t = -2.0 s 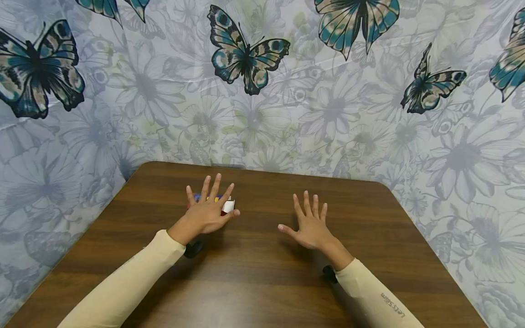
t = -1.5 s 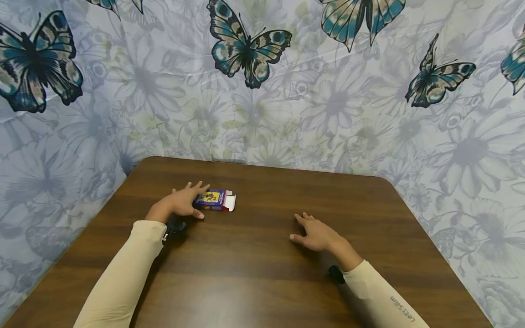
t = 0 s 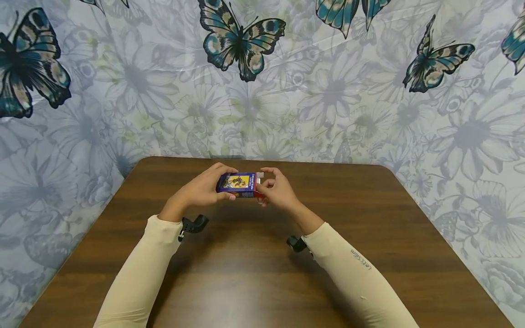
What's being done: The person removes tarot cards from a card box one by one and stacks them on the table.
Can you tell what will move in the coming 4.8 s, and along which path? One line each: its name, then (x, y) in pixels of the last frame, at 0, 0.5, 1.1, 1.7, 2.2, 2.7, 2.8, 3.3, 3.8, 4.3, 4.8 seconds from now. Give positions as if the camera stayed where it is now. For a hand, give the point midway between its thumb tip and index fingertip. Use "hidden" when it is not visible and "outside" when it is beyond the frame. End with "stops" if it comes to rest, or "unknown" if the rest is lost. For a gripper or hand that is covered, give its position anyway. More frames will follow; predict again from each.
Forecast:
white tarot card with red markings: hidden (264, 192) (267, 199) (261, 204) (283, 195) (292, 203) (291, 203) (291, 207) (285, 211) stops
right hand: (258, 177) (271, 182) (268, 195) (267, 198) (288, 191) (298, 200) (298, 201) (297, 204) (264, 179) (257, 180) (270, 182)

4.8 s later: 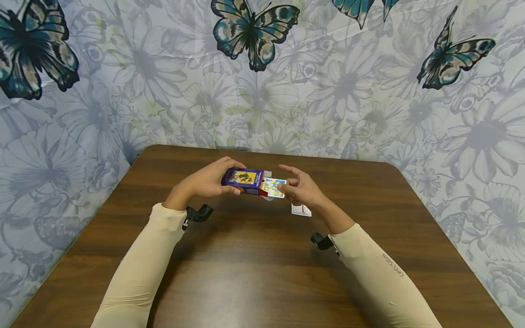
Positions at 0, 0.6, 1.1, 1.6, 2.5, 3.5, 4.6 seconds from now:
blue and yellow tarot card: (273, 188) (276, 190) (276, 190) (277, 187) (276, 187) (295, 182) (299, 200)
right hand: (277, 176) (280, 182) (281, 187) (287, 190) (285, 190) (303, 191) (308, 214)

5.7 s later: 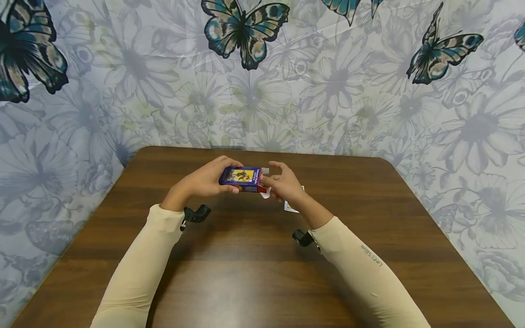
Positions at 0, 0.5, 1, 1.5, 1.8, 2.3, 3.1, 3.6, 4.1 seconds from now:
red and green tarot card: hidden (263, 183) (267, 183) (269, 183) (271, 182) stops
right hand: (264, 170) (263, 171) (271, 178) (275, 179) (278, 178) (284, 181) (282, 181) (284, 185) (285, 187)

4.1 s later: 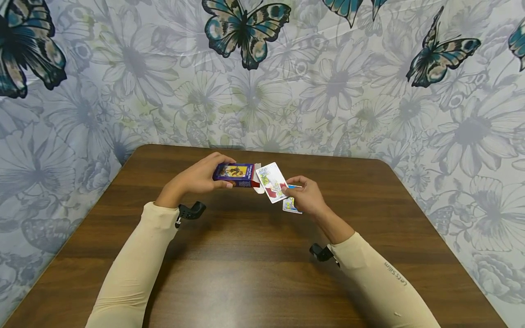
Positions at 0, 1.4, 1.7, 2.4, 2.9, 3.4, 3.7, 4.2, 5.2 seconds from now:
red and green tarot card: (273, 182) (291, 193) (292, 196) (296, 191) (295, 196) (291, 198) (291, 198) (291, 195) (293, 203)
right hand: (284, 187) (299, 200) (301, 202) (303, 205) (309, 204) (292, 178) (290, 182) (295, 185) (262, 163)

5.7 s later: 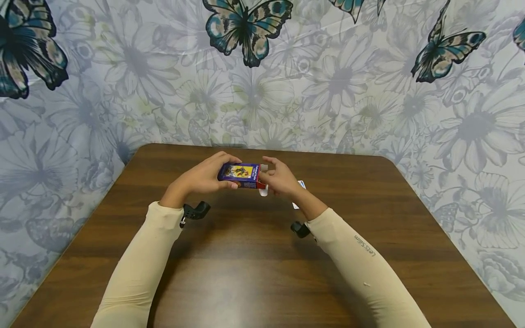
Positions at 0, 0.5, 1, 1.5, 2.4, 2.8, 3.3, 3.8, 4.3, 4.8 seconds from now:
tarot card with red figure and yellow coins: hidden (267, 180) (272, 182) (273, 181) (273, 182) (273, 183) (275, 183) (276, 183) (298, 181) (297, 192)
right hand: (259, 165) (271, 170) (279, 177) (284, 181) (281, 184) (283, 185) (283, 190) (286, 189) (306, 185) (308, 196)

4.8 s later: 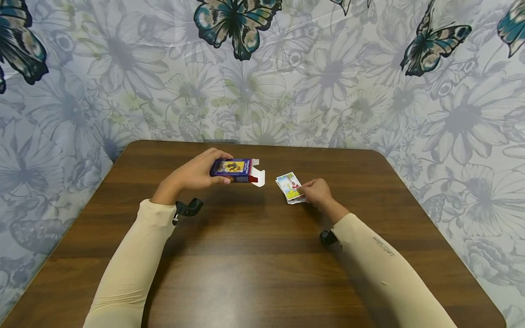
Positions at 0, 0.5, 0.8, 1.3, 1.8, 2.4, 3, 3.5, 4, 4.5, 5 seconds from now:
right hand: (301, 191) (302, 198) (303, 199) (271, 167) (253, 166) (267, 166) (270, 175) (273, 173) (278, 175) (274, 181) (274, 184)

